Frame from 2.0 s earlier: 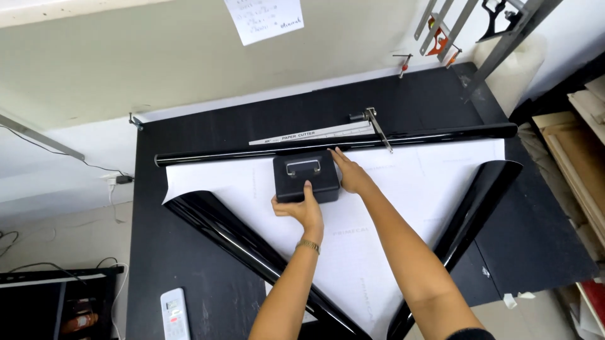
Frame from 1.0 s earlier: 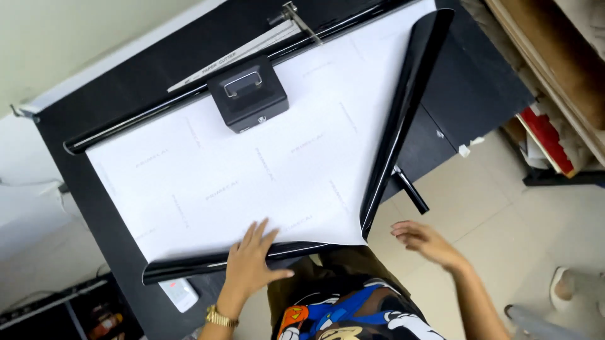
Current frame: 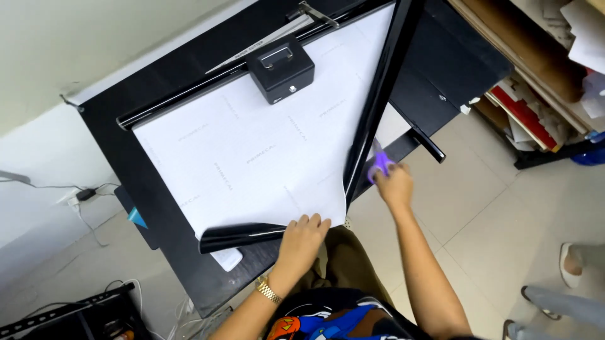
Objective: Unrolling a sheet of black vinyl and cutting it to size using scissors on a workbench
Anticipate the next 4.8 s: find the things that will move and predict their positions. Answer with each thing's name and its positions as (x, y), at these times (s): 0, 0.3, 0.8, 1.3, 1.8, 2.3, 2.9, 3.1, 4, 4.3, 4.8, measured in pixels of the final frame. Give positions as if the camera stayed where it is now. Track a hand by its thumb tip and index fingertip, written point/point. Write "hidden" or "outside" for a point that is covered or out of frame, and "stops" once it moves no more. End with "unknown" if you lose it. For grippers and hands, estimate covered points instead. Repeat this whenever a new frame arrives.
black vinyl sheet with white grid backing: (269, 146) (260, 139) (265, 152) (275, 150) (275, 144) (287, 140) (297, 130) (307, 129) (337, 110) (331, 119) (291, 130)
purple-handled scissors: (380, 160) (425, 224) (349, 236) (335, 173) (400, 184) (402, 153) (450, 100) (464, 85) (488, 94) (458, 88) (394, 175)
left hand: (318, 233)/(325, 225) (319, 256)/(332, 223) (329, 261)/(334, 227) (332, 263)/(338, 231) (342, 249)/(347, 224) (348, 254)/(353, 219) (356, 232)/(344, 205) (346, 213)/(328, 198) (372, 187)/(351, 174) (337, 218)/(313, 212) (341, 230)/(346, 210)
right hand: (378, 171)/(389, 169) (413, 250)/(419, 247) (351, 258)/(348, 256) (348, 189)/(355, 179) (393, 198)/(394, 199) (401, 173)/(408, 169) (444, 120)/(445, 126) (461, 101)/(460, 111) (470, 108)/(471, 103) (448, 109)/(446, 109) (401, 194)/(401, 196)

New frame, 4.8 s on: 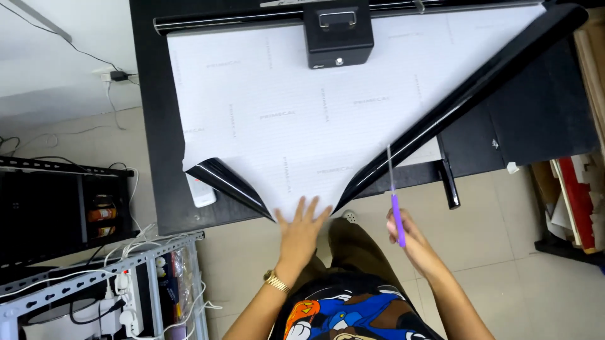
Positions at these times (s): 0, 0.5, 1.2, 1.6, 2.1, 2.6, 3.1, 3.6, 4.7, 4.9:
black vinyl sheet with white grid backing: (317, 104) (302, 112) (298, 120) (298, 117) (294, 122) (292, 122) (299, 109) (410, 94) (505, 66) (508, 61)
purple-handled scissors: (394, 200) (360, 261) (349, 254) (351, 255) (350, 253) (346, 252) (427, 268) outside outside outside
left hand: (314, 225)/(330, 208) (314, 234)/(342, 216) (316, 240)/(338, 220) (295, 242)/(320, 217) (247, 238)/(233, 207) (242, 237)/(236, 208) (338, 231)/(347, 204) (484, 156)/(462, 148) (578, 157)/(570, 138) (587, 182)/(566, 161)
right hand: (390, 222)/(389, 223) (358, 280)/(359, 296) (346, 264)/(347, 283) (349, 268)/(345, 287) (348, 268)/(342, 286) (342, 268)/(337, 284) (442, 301)/(411, 280) outside outside outside

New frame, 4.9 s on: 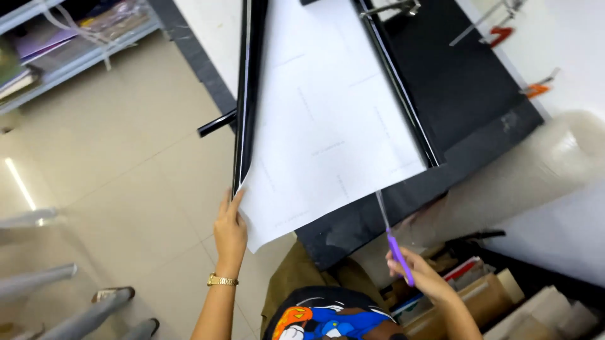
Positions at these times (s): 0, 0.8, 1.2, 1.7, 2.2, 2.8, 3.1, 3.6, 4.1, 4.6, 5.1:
black vinyl sheet with white grid backing: (317, 94) (319, 126) (322, 131) (323, 133) (325, 136) (323, 137) (326, 137) (327, 136) (325, 124) stops
purple-handled scissors: (390, 236) (340, 236) (339, 233) (335, 232) (340, 230) (338, 229) (339, 230) (339, 232) (334, 222) (335, 223) (333, 216)
left hand: (230, 220)/(242, 191) (253, 226)/(228, 195) stops
right hand: (389, 264)/(385, 262) (347, 248)/(341, 262) (343, 246)/(339, 257) (341, 246)/(336, 256) (345, 243)/(340, 254) (344, 244)/(341, 255) (343, 246)/(342, 256) (340, 250)/(342, 257) (337, 239)/(337, 248) (337, 243)/(340, 249) (334, 233)/(336, 240)

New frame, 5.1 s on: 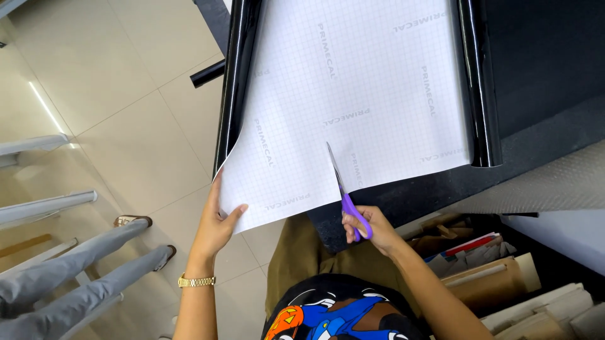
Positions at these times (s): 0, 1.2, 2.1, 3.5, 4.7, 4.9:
black vinyl sheet with white grid backing: (350, 80) (349, 73) (362, 49) (351, 75) (355, 73) (354, 70)
purple-handled scissors: (344, 195) (343, 183) (343, 181) (333, 172) (332, 161) (330, 160)
left hand: (245, 203)/(221, 164) (245, 205)/(221, 166) (246, 213)/(224, 183) (240, 213)/(217, 179) (243, 213)/(221, 180) (243, 213)/(222, 180)
right hand: (343, 215)/(344, 222) (349, 196)/(342, 216) (347, 204)/(346, 220) (337, 196)/(334, 203) (333, 186)/(332, 193) (332, 183)/(334, 194)

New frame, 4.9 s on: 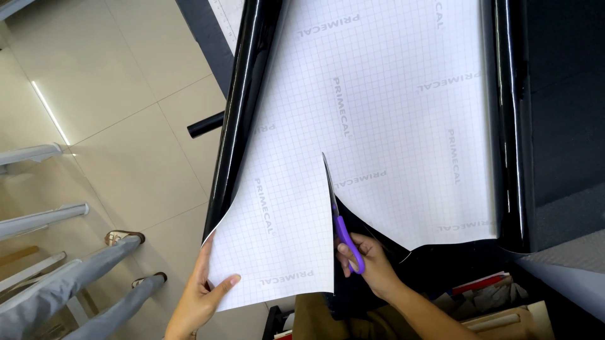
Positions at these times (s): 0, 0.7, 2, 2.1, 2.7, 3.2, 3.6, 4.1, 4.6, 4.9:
black vinyl sheet with white grid backing: (369, 118) (367, 110) (365, 97) (366, 92) (380, 152) (345, 199) (346, 191) (355, 180) (357, 175) (359, 173)
purple-handled scissors: (337, 215) (332, 195) (325, 181) (323, 179) (341, 221) (362, 254) (374, 251) (361, 261) (355, 256) (352, 244)
left hand: (237, 275)/(216, 231) (233, 277)/(214, 233) (236, 273)/(225, 237) (243, 260)/(236, 243) (275, 221)/(282, 199) (213, 254)/(230, 223) (209, 245)/(221, 223) (203, 251)/(218, 228) (200, 248)/(215, 227) (200, 248)/(213, 226)
right hand: (339, 244)/(340, 255) (333, 224)/(333, 235) (325, 209)/(323, 218) (322, 208)/(320, 217) (338, 246)/(344, 259) (364, 283)/(358, 284) (375, 283)/(367, 277) (362, 290)/(365, 299) (355, 287)/(355, 294) (350, 274)/(337, 269)

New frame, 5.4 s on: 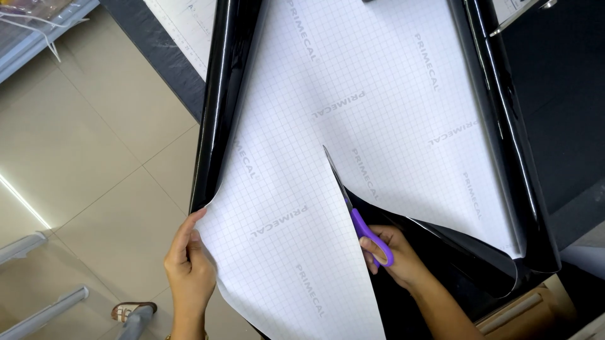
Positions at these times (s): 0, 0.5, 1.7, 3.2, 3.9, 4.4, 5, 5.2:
black vinyl sheet with white grid backing: (345, 132) (345, 128) (348, 115) (317, 72) (324, 73) (324, 70) (322, 64) (326, 62)
purple-handled scissors: (354, 210) (349, 198) (339, 181) (353, 169) (340, 156) (338, 150) stops
left hand: (192, 240)/(203, 213) (194, 238)/(204, 213) (201, 239)/(212, 211) (209, 149)/(225, 156) (202, 163)/(203, 186) (201, 161)/(206, 185) (200, 158)/(202, 183) (202, 159)/(209, 181)
right hand: (360, 239)/(361, 250) (355, 225)/(365, 243) (344, 209)/(348, 222) (359, 197)/(357, 205) (344, 181)/(347, 197) (342, 175)/(346, 190) (341, 170)/(341, 183) (340, 172)/(338, 188)

